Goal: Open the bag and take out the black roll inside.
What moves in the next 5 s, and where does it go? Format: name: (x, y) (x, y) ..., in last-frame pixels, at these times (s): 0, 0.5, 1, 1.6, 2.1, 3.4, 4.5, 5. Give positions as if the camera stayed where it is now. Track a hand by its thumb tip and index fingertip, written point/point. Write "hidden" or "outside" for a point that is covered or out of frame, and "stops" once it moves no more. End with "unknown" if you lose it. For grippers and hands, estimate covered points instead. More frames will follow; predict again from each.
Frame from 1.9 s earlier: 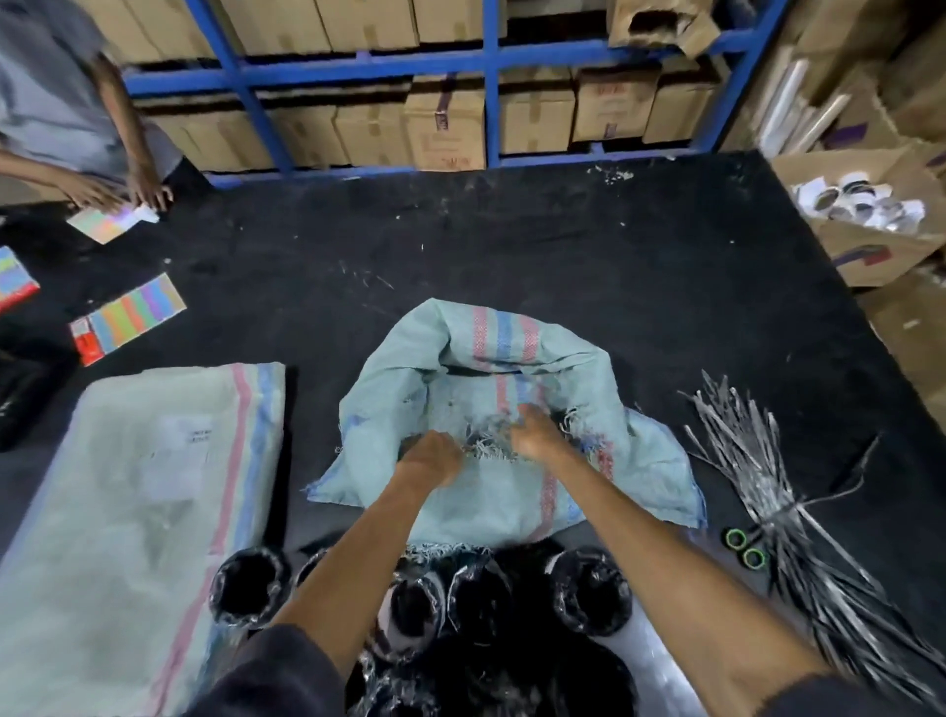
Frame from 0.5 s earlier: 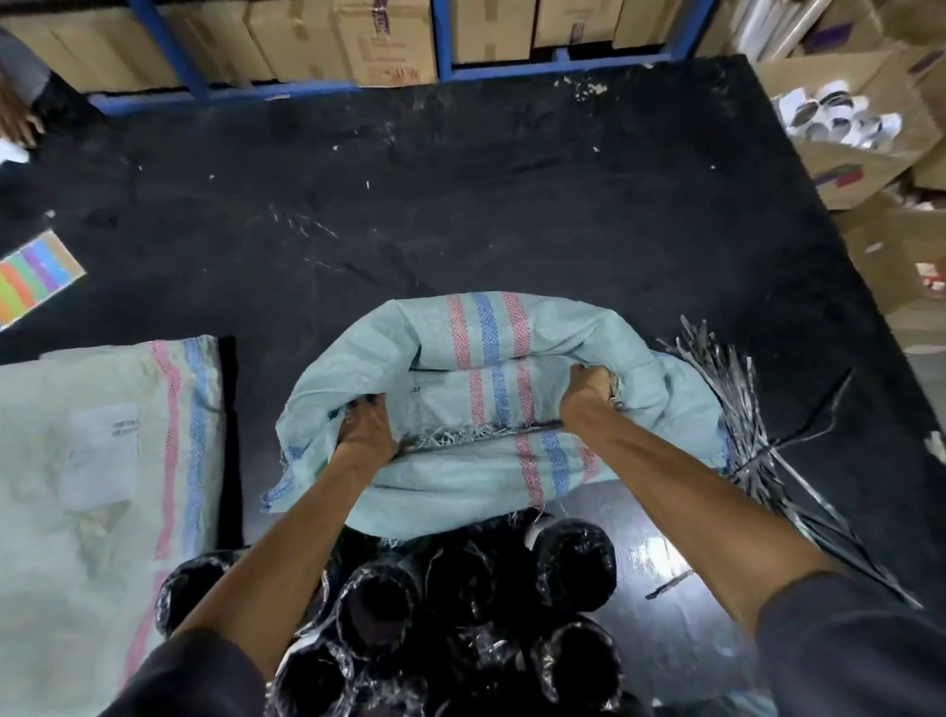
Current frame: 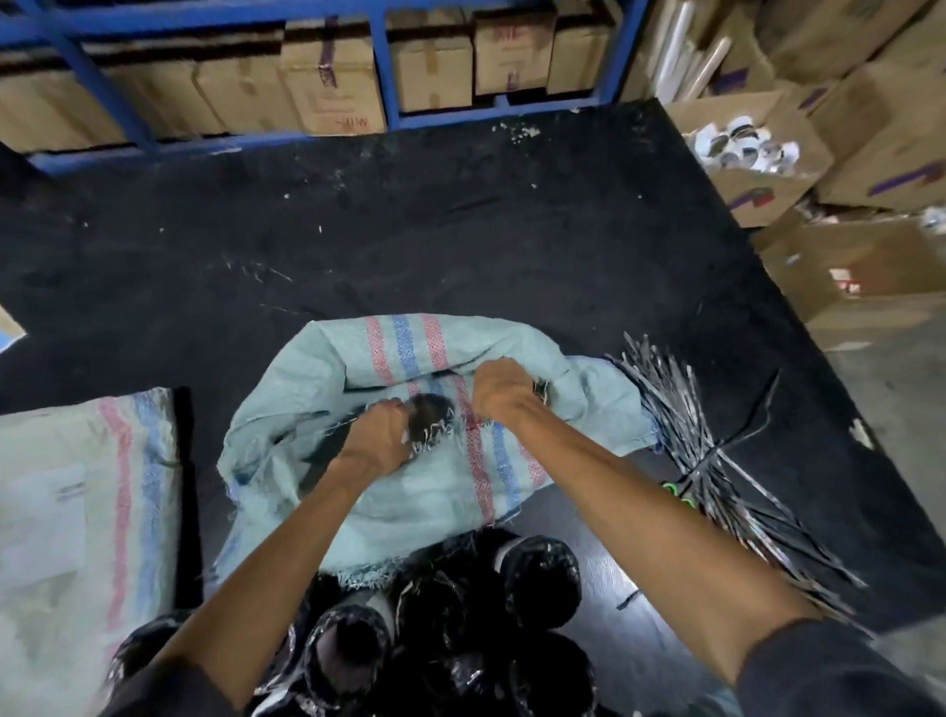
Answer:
teal woven sack with stripes: (429, 444) (445, 444) (457, 437) (466, 444) (431, 439) (409, 458) (418, 468) (429, 431)
black plastic-wrapped roll: hidden hidden hidden hidden hidden (472, 436) (471, 439) (477, 398)
left hand: (409, 445)/(406, 416) (420, 448)/(440, 389) (432, 441)/(443, 386) (433, 451)/(438, 397) (400, 433)/(399, 422) (346, 492)/(332, 486) (273, 537)/(263, 534) (336, 451)/(325, 435)
right hand: (486, 388)/(491, 402) (519, 401)/(532, 403) (566, 403)/(577, 400) (575, 423)/(598, 403) (522, 410)/(529, 413) (499, 451)/(489, 396) (464, 467)/(493, 403) (454, 434)/(479, 388)

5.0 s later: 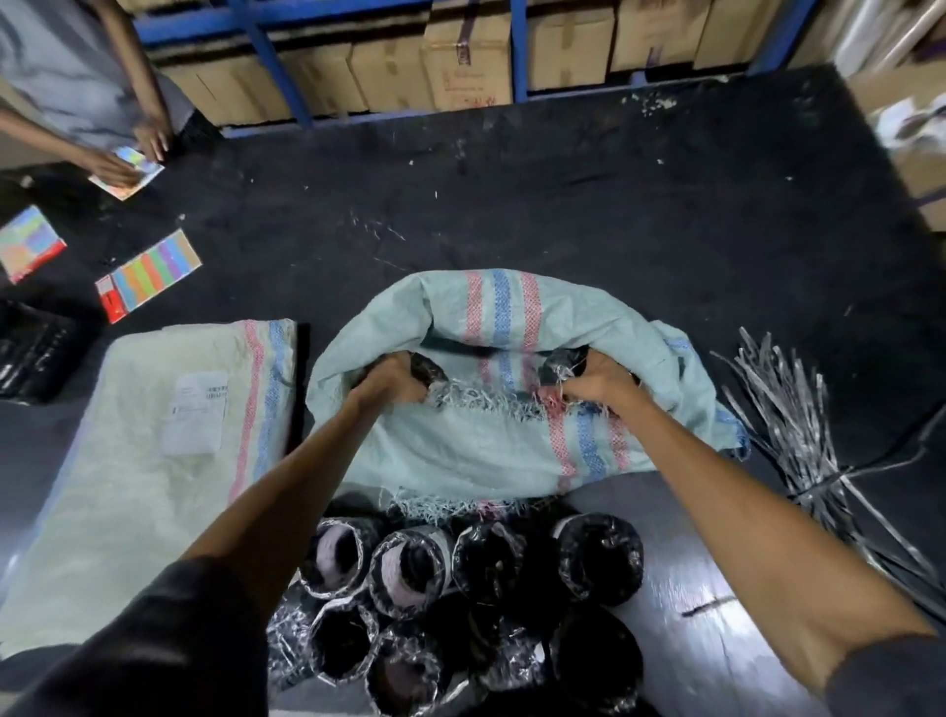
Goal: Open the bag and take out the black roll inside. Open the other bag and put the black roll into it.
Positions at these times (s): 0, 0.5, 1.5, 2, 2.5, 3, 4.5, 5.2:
teal woven sack with stripes: (510, 392) (523, 405) (526, 419) (502, 376) stops
pale green woven sack with stripes: (155, 473) (155, 473) (155, 473) (155, 473) (155, 473) (155, 473) (178, 467) (43, 536)
black plastic-wrapped roll: (424, 370) (466, 370) (478, 390) (422, 370) (222, 652) (263, 684) (266, 642) (266, 642)
black plastic-wrapped roll: (563, 368) (531, 371) (558, 375) (525, 379) (452, 680) (479, 700) (455, 692) hidden
left hand: (422, 393)/(415, 379) (474, 379)/(453, 364) (500, 392)/(459, 354) (440, 375)/(404, 350) (238, 712)/(203, 621) outside/(232, 668) (99, 655)/(91, 578) outside
right hand: (533, 398)/(566, 361) (501, 344)/(531, 336) (538, 406)/(568, 354) (489, 375)/(518, 375) outside/(456, 613) outside/(494, 655) (185, 654)/(171, 564) outside

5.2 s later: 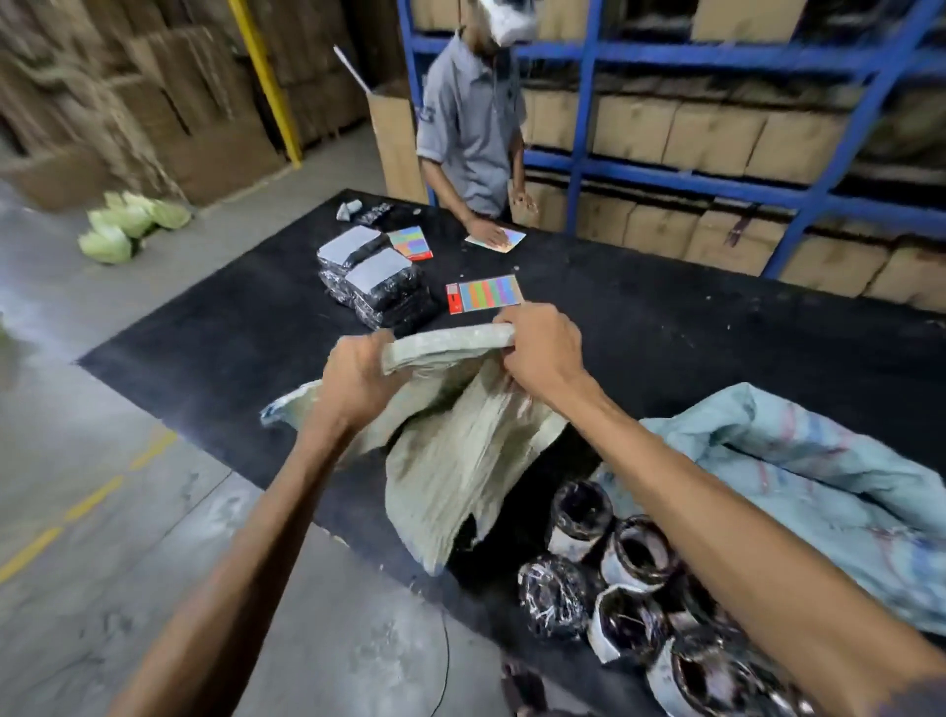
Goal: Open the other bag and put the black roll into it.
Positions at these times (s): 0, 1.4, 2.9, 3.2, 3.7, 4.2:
pale green woven sack with stripes: (443, 421) outside (911, 333) (914, 330) outside (892, 404)
left hand: (406, 371)/(393, 361) (929, 138)/outside (828, 161)/(840, 161) (844, 130)/(842, 115) (830, 248)/(871, 232) (805, 361)/(796, 344)
right hand: (521, 351)/(499, 333) outside outside outside outside outside

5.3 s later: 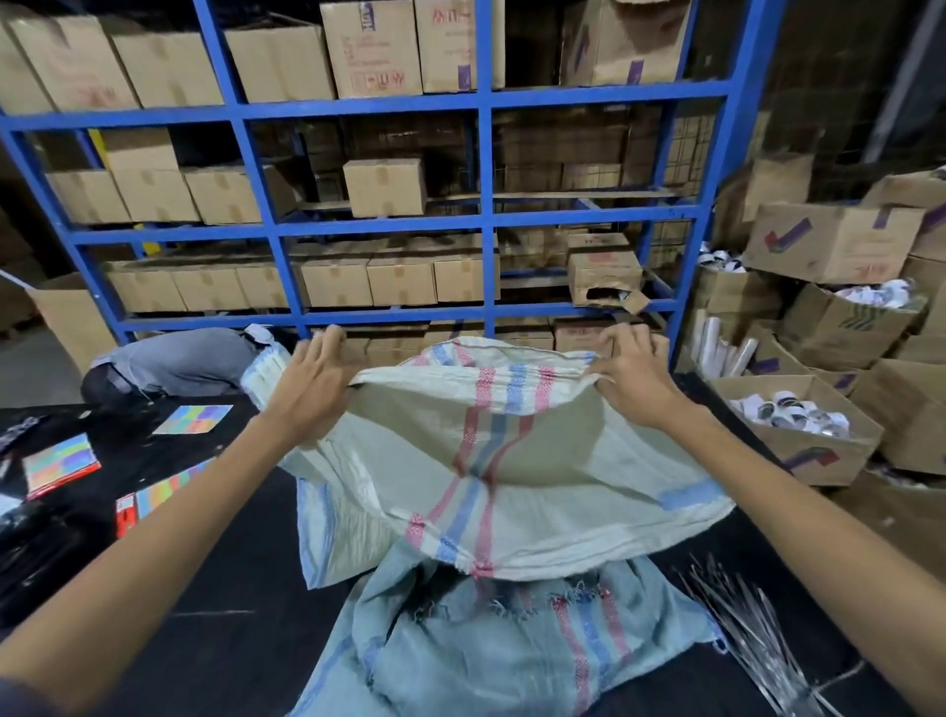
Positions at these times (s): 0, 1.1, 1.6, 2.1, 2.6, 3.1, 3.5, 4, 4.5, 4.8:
pale green woven sack with stripes: (488, 458) (434, 465) (470, 501) (452, 481) (481, 456) (466, 489) (456, 486) (467, 486) (455, 508) (463, 496)
left hand: (352, 378)/(358, 366) (239, 429)/(233, 419) (356, 406)/(368, 413) (286, 499)/(266, 462) (362, 454)/(365, 458) (315, 487)/(285, 486) (277, 489)/(271, 497) (311, 483)/(335, 484) (293, 491)/(266, 500) (297, 522)/(252, 524)
right hand: (601, 381)/(590, 375) (627, 422)/(620, 390) (594, 383)/(577, 390) (652, 440)/(663, 416) (645, 401)/(652, 400) (654, 461)/(641, 444) (638, 440)/(642, 430) (624, 434)/(620, 434) (612, 473)/(622, 455) (652, 456)/(655, 456)

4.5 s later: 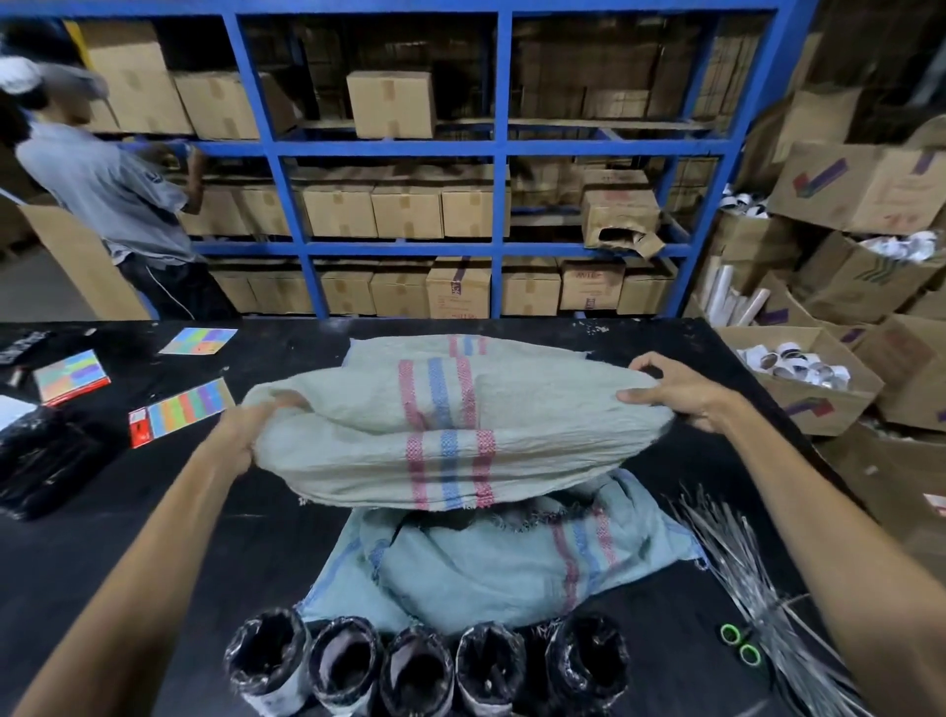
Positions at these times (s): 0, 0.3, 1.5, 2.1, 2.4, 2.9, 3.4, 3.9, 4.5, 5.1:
pale green woven sack with stripes: (461, 424) (469, 414) (475, 402) (471, 430) (470, 436) (474, 437) (470, 430) (478, 441) (477, 428) (469, 427)
left hand: (303, 401)/(276, 410) (307, 431)/(264, 430) (299, 374)/(269, 379) (263, 397)/(270, 408) (287, 434)/(268, 409) (327, 403)/(340, 401) (301, 426)/(264, 414) (337, 412)/(343, 419) (304, 418)/(270, 402) (307, 400)/(329, 394)
right hand: (618, 398)/(628, 383) (658, 385)/(661, 385) (666, 377)/(662, 362) (672, 375)/(666, 392) (649, 428)/(665, 404) (611, 384)/(608, 395) (640, 420)/(659, 389) (623, 384)/(622, 387) (658, 424)/(664, 385) (640, 399)/(624, 394)

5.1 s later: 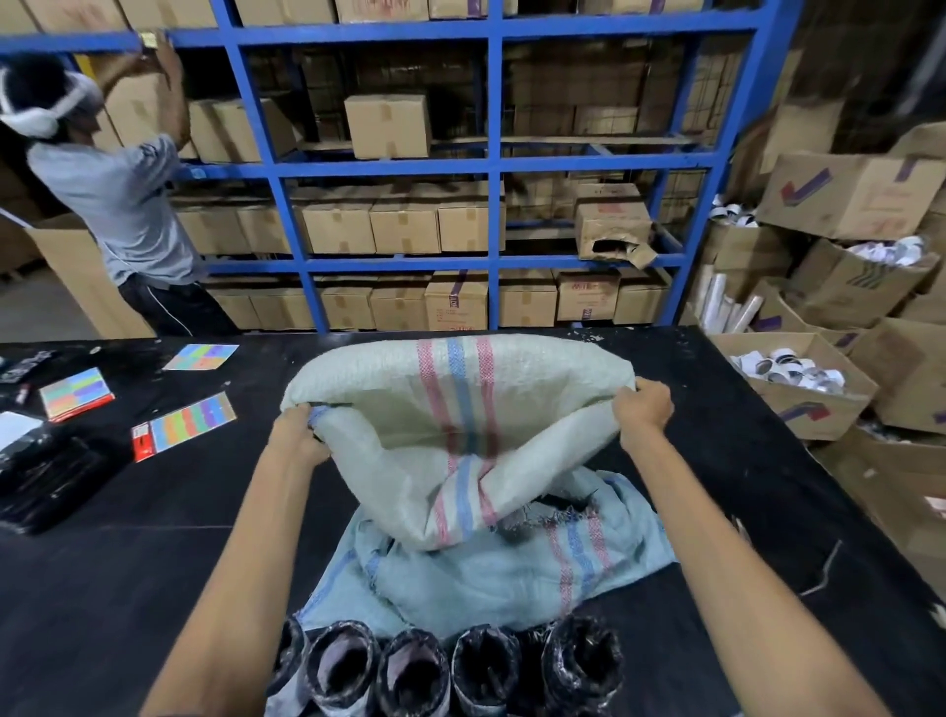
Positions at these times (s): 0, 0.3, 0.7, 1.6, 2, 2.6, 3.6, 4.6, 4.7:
pale green woven sack with stripes: (461, 432) (463, 429) (465, 427) (466, 420) (461, 428) (466, 409) (408, 437) (11, 568) (28, 596)
left hand: (305, 408)/(326, 403) (251, 409)/(259, 407) (299, 430)/(265, 415) (265, 381)/(277, 380) (293, 423)/(254, 408) (294, 382)/(307, 379) (190, 485)/(174, 444) outside outside
right hand: (626, 401)/(611, 397) (664, 387)/(657, 393) (626, 432)/(646, 397) (649, 356)/(630, 377) (622, 430)/(646, 395) (628, 358)/(618, 358) (585, 401)/(595, 391) (190, 428)/(233, 433) (194, 452)/(240, 451)

